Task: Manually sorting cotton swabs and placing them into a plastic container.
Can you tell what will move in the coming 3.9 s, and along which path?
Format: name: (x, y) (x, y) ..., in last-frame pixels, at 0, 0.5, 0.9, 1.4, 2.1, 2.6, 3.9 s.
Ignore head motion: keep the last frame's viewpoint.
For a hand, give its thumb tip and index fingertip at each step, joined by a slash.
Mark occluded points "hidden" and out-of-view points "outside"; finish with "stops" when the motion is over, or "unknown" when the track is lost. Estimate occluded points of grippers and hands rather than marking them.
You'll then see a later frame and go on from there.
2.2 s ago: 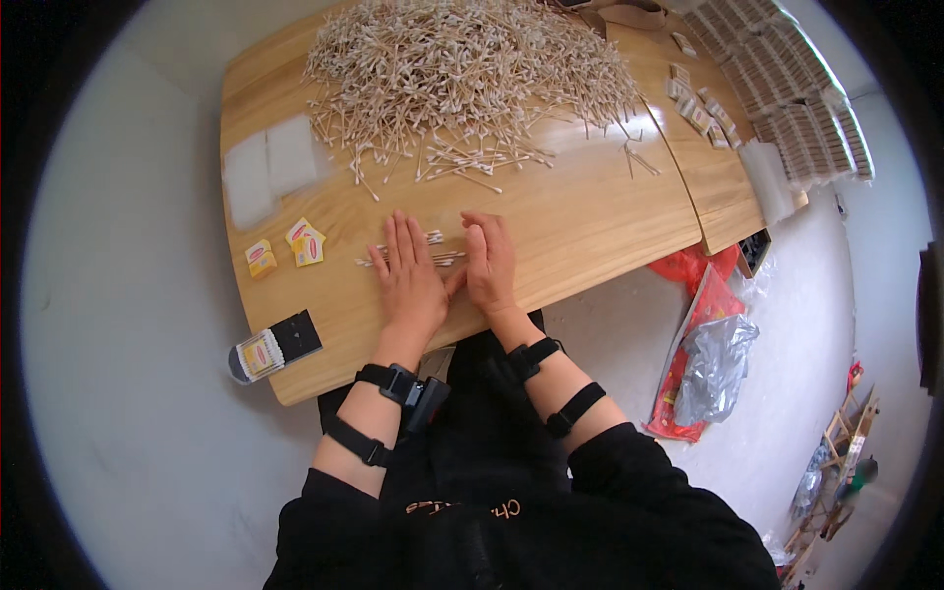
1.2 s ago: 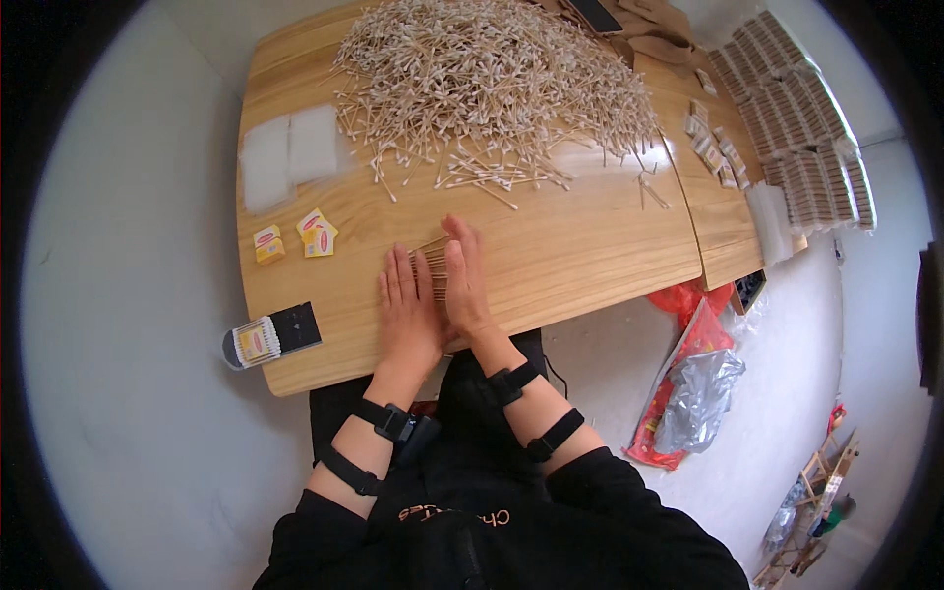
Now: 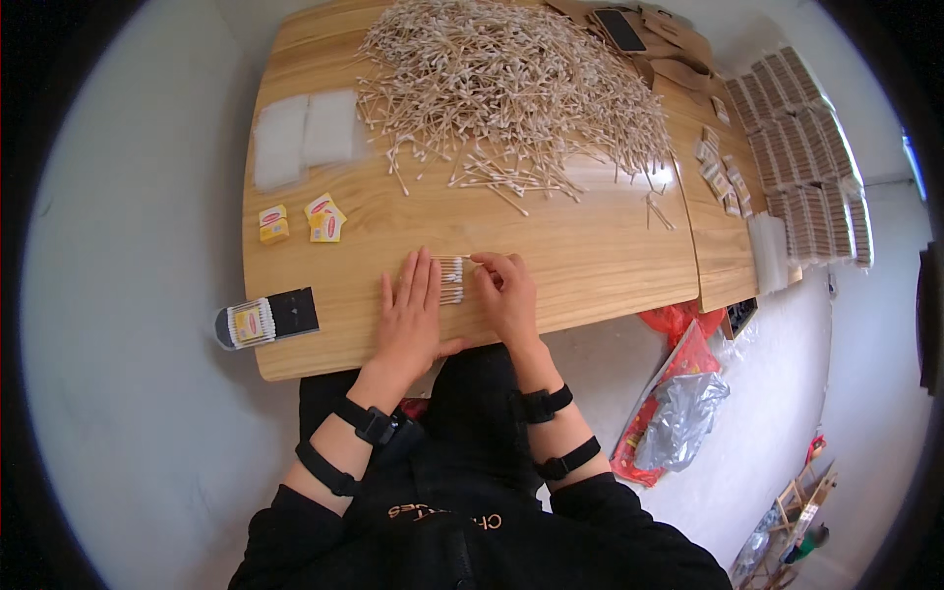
bunch of cotton swabs: (443, 280) (445, 277) (449, 275) (440, 279) (436, 294) (439, 294) (313, 309)
left hand: (461, 344)/(432, 263) (462, 337)/(436, 256) (467, 339)/(438, 255) (451, 338)/(415, 256) (459, 342)/(421, 273) (455, 345)/(419, 269) (349, 347)/(297, 286)
right hand: (479, 271)/(477, 258) (458, 275)/(464, 266) (459, 268)/(466, 265) (504, 244)/(496, 226) (484, 249)/(466, 230) (450, 266)/(453, 260) (348, 269)/(343, 245)

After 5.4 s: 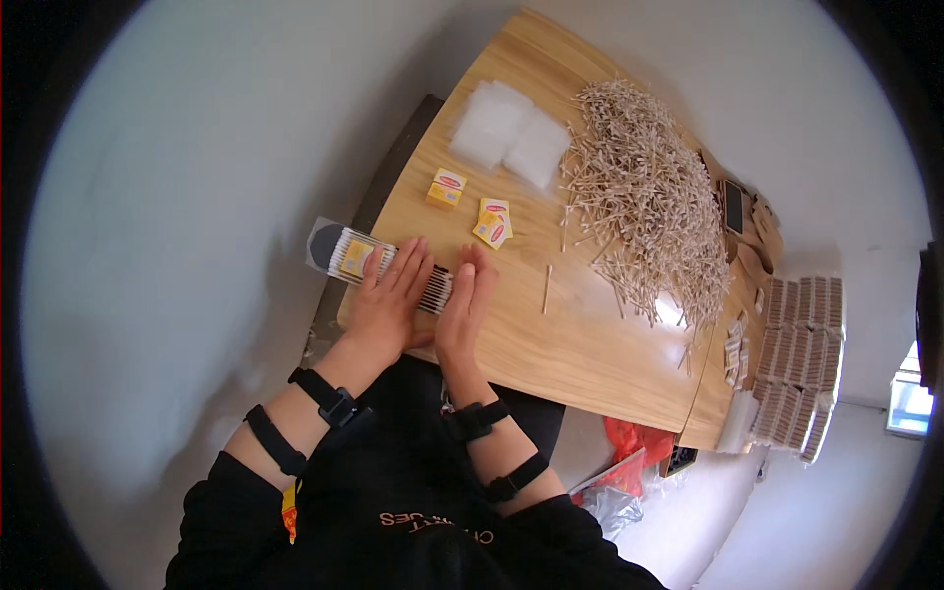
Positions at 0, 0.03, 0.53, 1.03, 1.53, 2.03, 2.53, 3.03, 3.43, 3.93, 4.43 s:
bunch of cotton swabs: (431, 288) (431, 288) (421, 283) (441, 290) (430, 285) (416, 281) (408, 277) (386, 270) (381, 268) (356, 262) hidden
left hand: (431, 334)/(426, 255) (431, 333)/(426, 255) (429, 337)/(422, 263) (440, 346)/(436, 269) (435, 336)/(428, 264) (410, 315)/(405, 248) (340, 222)/(348, 237) (338, 220)/(344, 232) (333, 219)/(337, 233) (332, 221)/(333, 235) (323, 220)/(329, 233)
right hand: (461, 267)/(468, 245) (462, 266)/(472, 244) (445, 257)/(458, 223) (475, 270)/(485, 246) (463, 263)/(475, 238) (444, 250)/(459, 218) (444, 250)/(451, 222) (417, 241)/(423, 209) (419, 258)/(430, 237) (392, 244)/(404, 223) (531, 300)/(564, 291)

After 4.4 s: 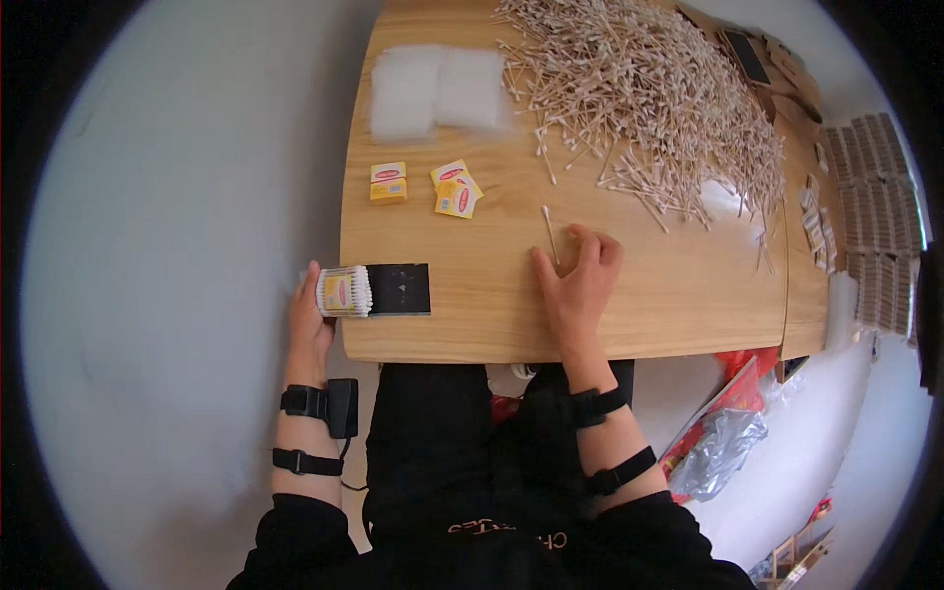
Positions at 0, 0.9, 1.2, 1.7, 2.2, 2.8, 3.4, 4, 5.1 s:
clear swab bag with yellow label: (341, 291) (337, 288) (339, 290) (330, 293) (317, 297) (279, 296) (314, 345) (513, 374) (629, 445)
left hand: (312, 262)/(328, 268) (299, 264)/(318, 266) (300, 265)/(318, 270) (313, 263)/(326, 269) (307, 297)/(321, 306) (316, 278)/(323, 273) (348, 334)/(353, 307) (498, 340)/(509, 319) (581, 362)/(585, 336)
right hand: (546, 252)/(579, 228) (568, 248)/(574, 239) (539, 246)/(543, 224) (353, 273)/(370, 236) (372, 261)/(379, 228) (304, 269)/(322, 233) (386, 336)/(373, 306) (566, 360)/(583, 334) (613, 438)/(620, 425)

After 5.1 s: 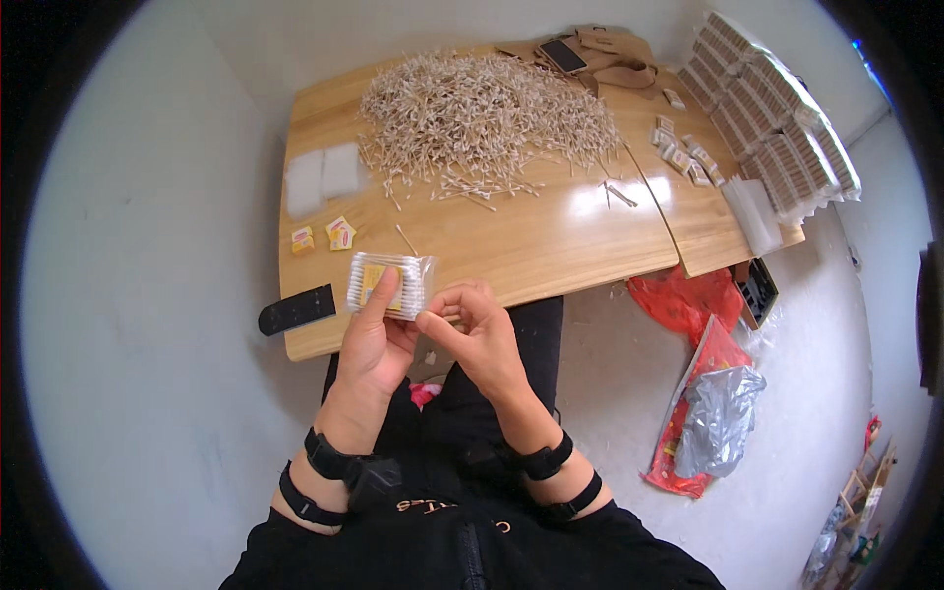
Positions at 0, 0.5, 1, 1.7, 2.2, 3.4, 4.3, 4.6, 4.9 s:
clear swab bag with yellow label: (389, 285) (447, 289) (435, 278) (428, 275) (424, 279) (428, 276) (422, 274) (444, 280) (464, 276)
left hand: (384, 274)/(398, 269) (430, 303)/(425, 278) (428, 282)/(425, 275) (411, 281)/(410, 275) (409, 286)/(408, 280) (425, 276)/(421, 278) (386, 295)/(383, 297) (313, 423)/(319, 430) (334, 430)/(340, 435)
right hand: (421, 316)/(429, 311) (483, 285)/(487, 275) (452, 274)/(453, 266) (447, 276)/(446, 269) (445, 280)/(444, 272) (431, 274)/(430, 273) (437, 277)/(436, 272) (462, 283)/(460, 281) (480, 279)/(478, 279)

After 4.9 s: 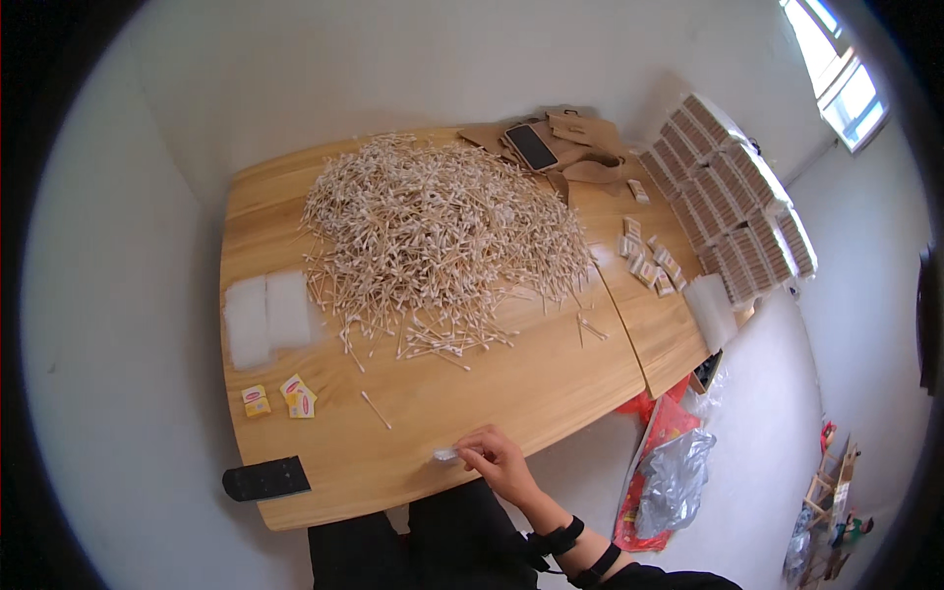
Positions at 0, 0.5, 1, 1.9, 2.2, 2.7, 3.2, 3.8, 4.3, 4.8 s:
clear swab bag with yellow label: (445, 454) (452, 452) (447, 451) (640, 301) stops
bunch of cotton swabs: hidden hidden hidden hidden hidden hidden (402, 380) (418, 404) (420, 432) (420, 426)
left hand: (313, 562)/(319, 565) (326, 589)/(332, 589) (324, 574)/(328, 572) (269, 539)/(265, 528) (323, 488)/(320, 473) (400, 446)/(376, 405) (428, 437)/(408, 395) (432, 428)/(411, 380) (435, 465)/(415, 422) (434, 456)/(406, 396)
right hand: (460, 452)/(457, 449) (466, 441)/(463, 438) (460, 447)/(456, 442) (653, 357)/(653, 355) (526, 389)/(524, 381) (412, 406)/(415, 390) (420, 381)/(419, 368) (444, 401)/(445, 393) (439, 399)/(443, 392) (446, 408)/(443, 397)

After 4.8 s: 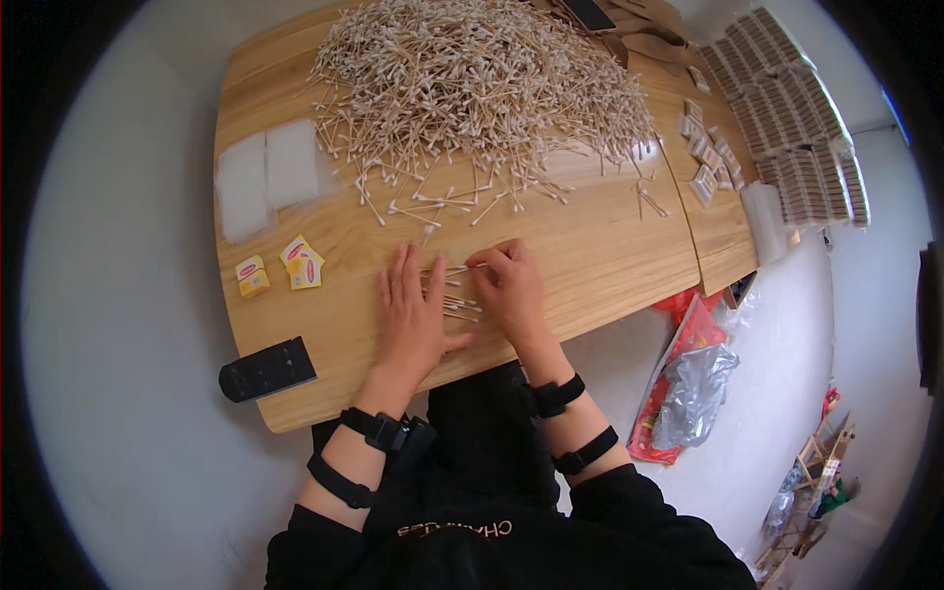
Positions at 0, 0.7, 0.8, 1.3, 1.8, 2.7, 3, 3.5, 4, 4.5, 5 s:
left hand: (465, 332)/(435, 257) (482, 343)/(450, 281) (480, 340)/(449, 281) (480, 333)/(449, 279) (481, 333)/(448, 277) (476, 335)/(447, 277) (478, 347)/(450, 287) (475, 340)/(444, 282) (471, 341)/(436, 273) (462, 354)/(442, 287) (483, 338)/(453, 265)
right hand: (482, 273)/(479, 260) (463, 240)/(467, 221) (469, 245)/(473, 232) (440, 239)/(458, 224) (438, 249)/(439, 237) (516, 507)/(516, 488) (511, 507)/(520, 487) (513, 501)/(524, 479) (557, 396)/(559, 384) (502, 279)/(503, 259) outside

